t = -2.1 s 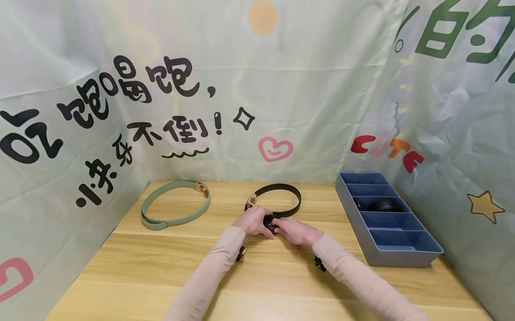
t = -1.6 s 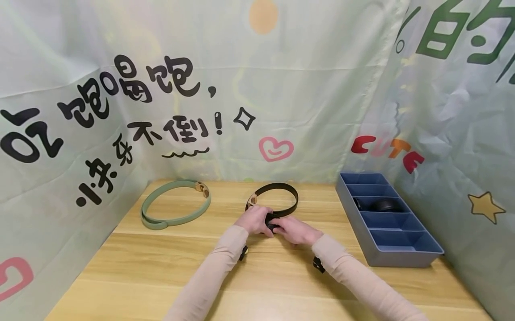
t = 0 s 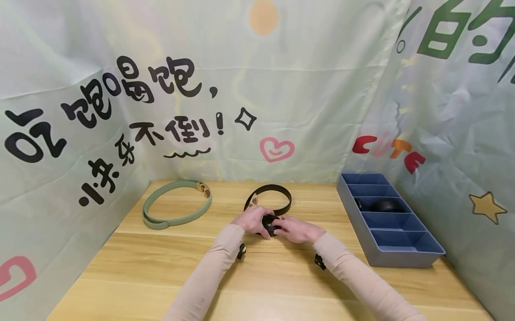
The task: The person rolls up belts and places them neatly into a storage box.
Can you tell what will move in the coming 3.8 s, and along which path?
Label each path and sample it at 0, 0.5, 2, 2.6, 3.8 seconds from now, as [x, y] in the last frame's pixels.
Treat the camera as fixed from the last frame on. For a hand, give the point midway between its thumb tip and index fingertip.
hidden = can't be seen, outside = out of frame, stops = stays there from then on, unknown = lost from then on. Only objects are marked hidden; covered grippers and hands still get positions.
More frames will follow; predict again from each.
black belt with gold buckle: [268, 210] [267, 210] [261, 209] [260, 210] [257, 212]

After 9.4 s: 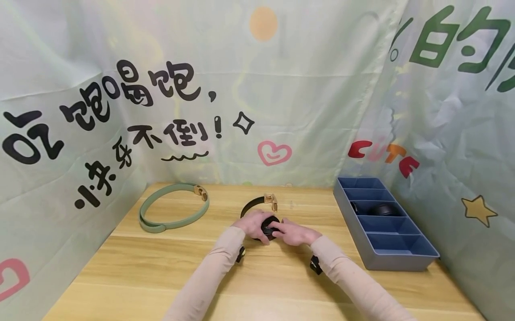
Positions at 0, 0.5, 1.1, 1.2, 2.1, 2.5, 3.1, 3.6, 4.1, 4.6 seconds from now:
right hand: [274, 232] [272, 230] [272, 228] [271, 227] [271, 228] [272, 228] [277, 223] [285, 216] [279, 223] [280, 218]

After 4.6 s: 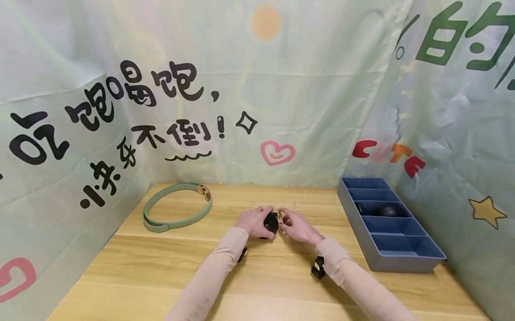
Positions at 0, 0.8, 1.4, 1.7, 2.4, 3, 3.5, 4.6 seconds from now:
black belt with gold buckle: [273, 222] [277, 218] [292, 214] [308, 213] [362, 206] [397, 212] [387, 222] [386, 223]
left hand: [278, 222] [286, 215] [305, 213] [317, 212] [346, 213] [375, 238] [377, 254] [372, 253]
right hand: [283, 218] [283, 217] [299, 215] [316, 210] [369, 207] [404, 213] [393, 227] [383, 218]

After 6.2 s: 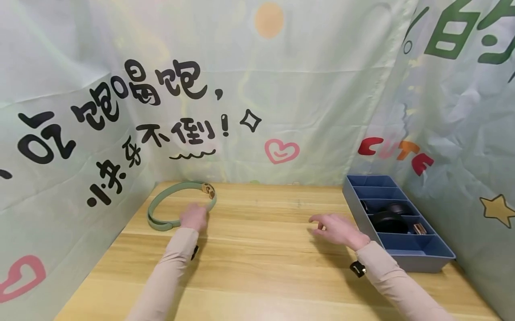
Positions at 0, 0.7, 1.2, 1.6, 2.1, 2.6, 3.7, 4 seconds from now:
green belt with gold buckle: [182, 206] [178, 202] [179, 200] [185, 199] [206, 205] [240, 210] [286, 207] [286, 207]
left hand: [209, 216] [178, 222] [177, 221] [191, 223] [221, 232] [243, 242] [272, 234] [279, 236]
right hand: [315, 228] [306, 231] [301, 232] [295, 233] [288, 235] [274, 230] [302, 223] [288, 234]

